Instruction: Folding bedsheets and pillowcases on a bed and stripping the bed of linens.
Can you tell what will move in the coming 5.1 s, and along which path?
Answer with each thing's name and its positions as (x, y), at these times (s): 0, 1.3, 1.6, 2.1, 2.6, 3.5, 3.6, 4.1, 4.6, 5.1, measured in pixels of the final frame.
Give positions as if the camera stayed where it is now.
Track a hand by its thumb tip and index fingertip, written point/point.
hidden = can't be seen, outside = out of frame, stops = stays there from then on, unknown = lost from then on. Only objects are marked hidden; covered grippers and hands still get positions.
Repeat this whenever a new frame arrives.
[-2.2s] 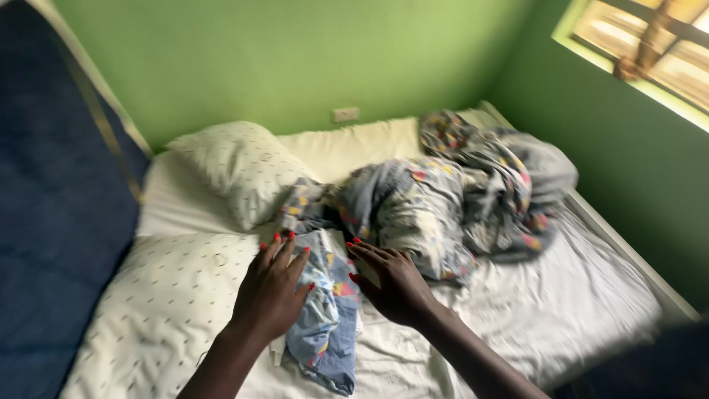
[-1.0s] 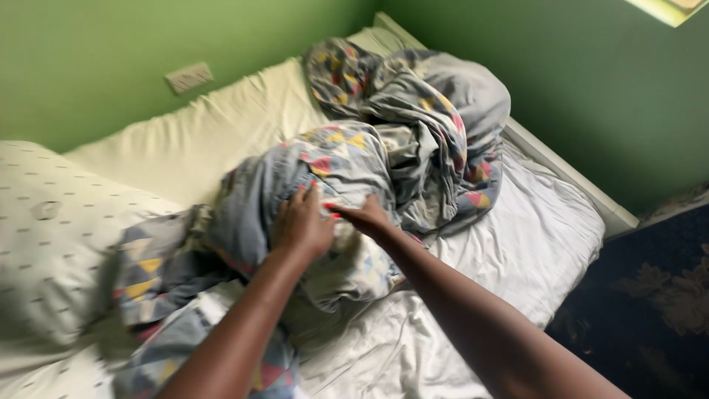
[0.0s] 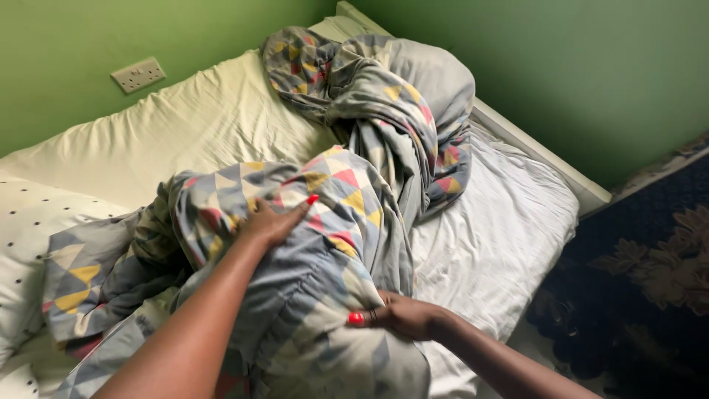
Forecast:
grey triangle-patterned bedsheet: (321, 227) (358, 196) (360, 200) (331, 300) outside outside outside hidden hidden outside
left hand: (307, 205)/(254, 197) (304, 188)/(291, 175) (305, 173)/(301, 166) (255, 215)/(284, 209) (216, 285)/(275, 272) outside outside/(223, 394) outside outside/(471, 323) outside/(589, 327)
right hand: (354, 320)/(339, 304) (385, 186)/(402, 174) (378, 210)/(367, 195) (320, 345)/(269, 296) outside outside outside outside unknown

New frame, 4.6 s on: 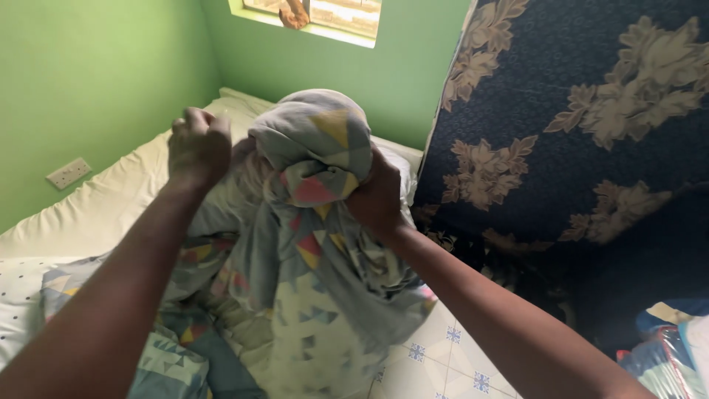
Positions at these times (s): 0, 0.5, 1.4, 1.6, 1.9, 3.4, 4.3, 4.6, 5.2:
grey triangle-patterned bedsheet: (305, 249) (379, 258) (384, 304) (352, 320) (342, 335) (430, 309) (479, 288) (479, 280) (491, 284)
left hand: (247, 142)/(222, 126) (341, 195)/(306, 148) (273, 286)/(278, 262) (264, 326)/(260, 277) (241, 308)/(245, 295) (485, 241)/(470, 232) (491, 209)/(480, 209) (482, 227)/(473, 226) (487, 229)/(475, 221)
right hand: (329, 170)/(345, 144) (503, 180)/(532, 155) (470, 213)/(490, 191) (418, 241)/(430, 221) (414, 259)/(422, 239) (555, 271)/(584, 247) (585, 233)/(608, 212) (564, 236)/(580, 215) (515, 253)/(515, 233)

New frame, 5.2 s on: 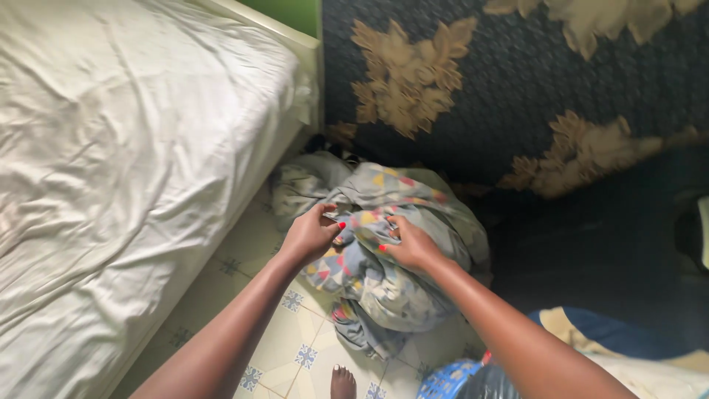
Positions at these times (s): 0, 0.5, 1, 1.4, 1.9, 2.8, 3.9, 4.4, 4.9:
grey triangle-patterned bedsheet: (388, 249) (321, 228) stops
left hand: (341, 226)/(332, 209) (105, 377)/(104, 354) outside outside outside outside outside outside outside
right hand: (386, 248)/(395, 217) (176, 344)/(183, 304) outside outside outside outside outside outside outside

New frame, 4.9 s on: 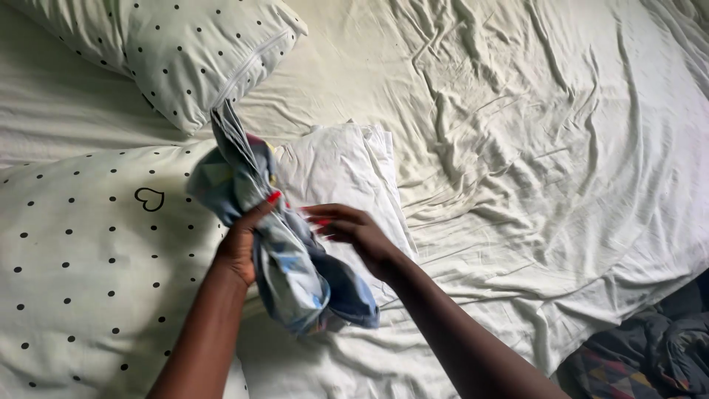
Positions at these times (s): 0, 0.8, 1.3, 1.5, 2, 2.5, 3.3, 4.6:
blue patterned pillowcases: (277, 238) (507, 276) outside outside outside outside hidden hidden
folded white sheet: (343, 194) (343, 194) (343, 194) (343, 194) (343, 194) (343, 194) (343, 194) (298, 233)
left hand: (274, 202)/(282, 200) (527, 259)/(494, 247) outside outside outside (659, 300)/(637, 284) (266, 232)/(270, 226) (285, 224)/(244, 214)
right hand: (326, 226)/(309, 210) (554, 289)/(527, 274) outside outside outside outside/(702, 308) (336, 233)/(369, 216) (313, 185)/(348, 201)

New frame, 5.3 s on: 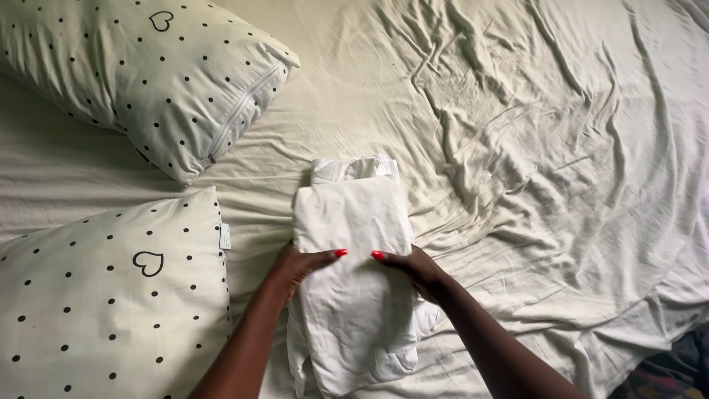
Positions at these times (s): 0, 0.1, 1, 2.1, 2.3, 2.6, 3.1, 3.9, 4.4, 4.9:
folded white sheet: (354, 277) (363, 280) (414, 258) (458, 280) (470, 290) (419, 300) (531, 387) outside outside outside
small white pillowcase: (354, 168) (354, 168) (354, 168) (462, 193) (558, 215) (696, 315) outside outside hidden outside
left hand: (338, 257)/(329, 241) (352, 259)/(336, 239) (428, 223)/(405, 196) (391, 193)/(371, 168) (454, 219)/(452, 209) (553, 330)/(527, 268) (479, 218)/(520, 194) outside outside outside
right hand: (382, 257)/(378, 257) (391, 261)/(384, 266) (459, 208)/(451, 211) (487, 266)/(466, 270) (490, 268)/(468, 266) (511, 273)/(486, 256) (571, 298)/(536, 264) outside outside outside

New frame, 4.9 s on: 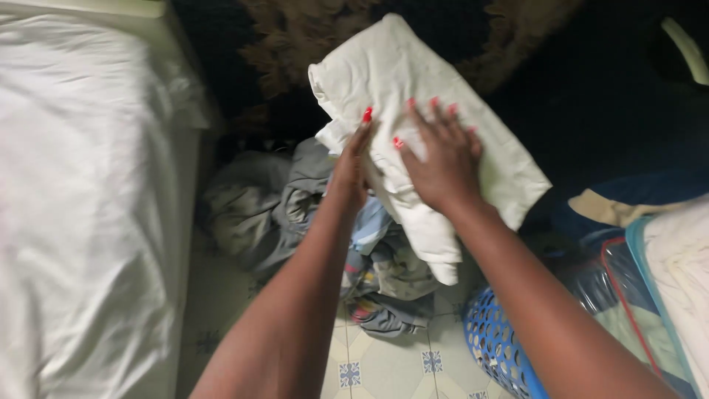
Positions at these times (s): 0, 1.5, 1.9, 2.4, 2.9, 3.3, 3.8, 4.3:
folded white sheet: (427, 144) hidden hidden hidden hidden hidden (392, 189) (392, 189)
left hand: (368, 125)/(374, 131) outside unknown
right hand: (401, 149)/(412, 102) outside outside outside outside outside outside (226, 358)/(200, 356)

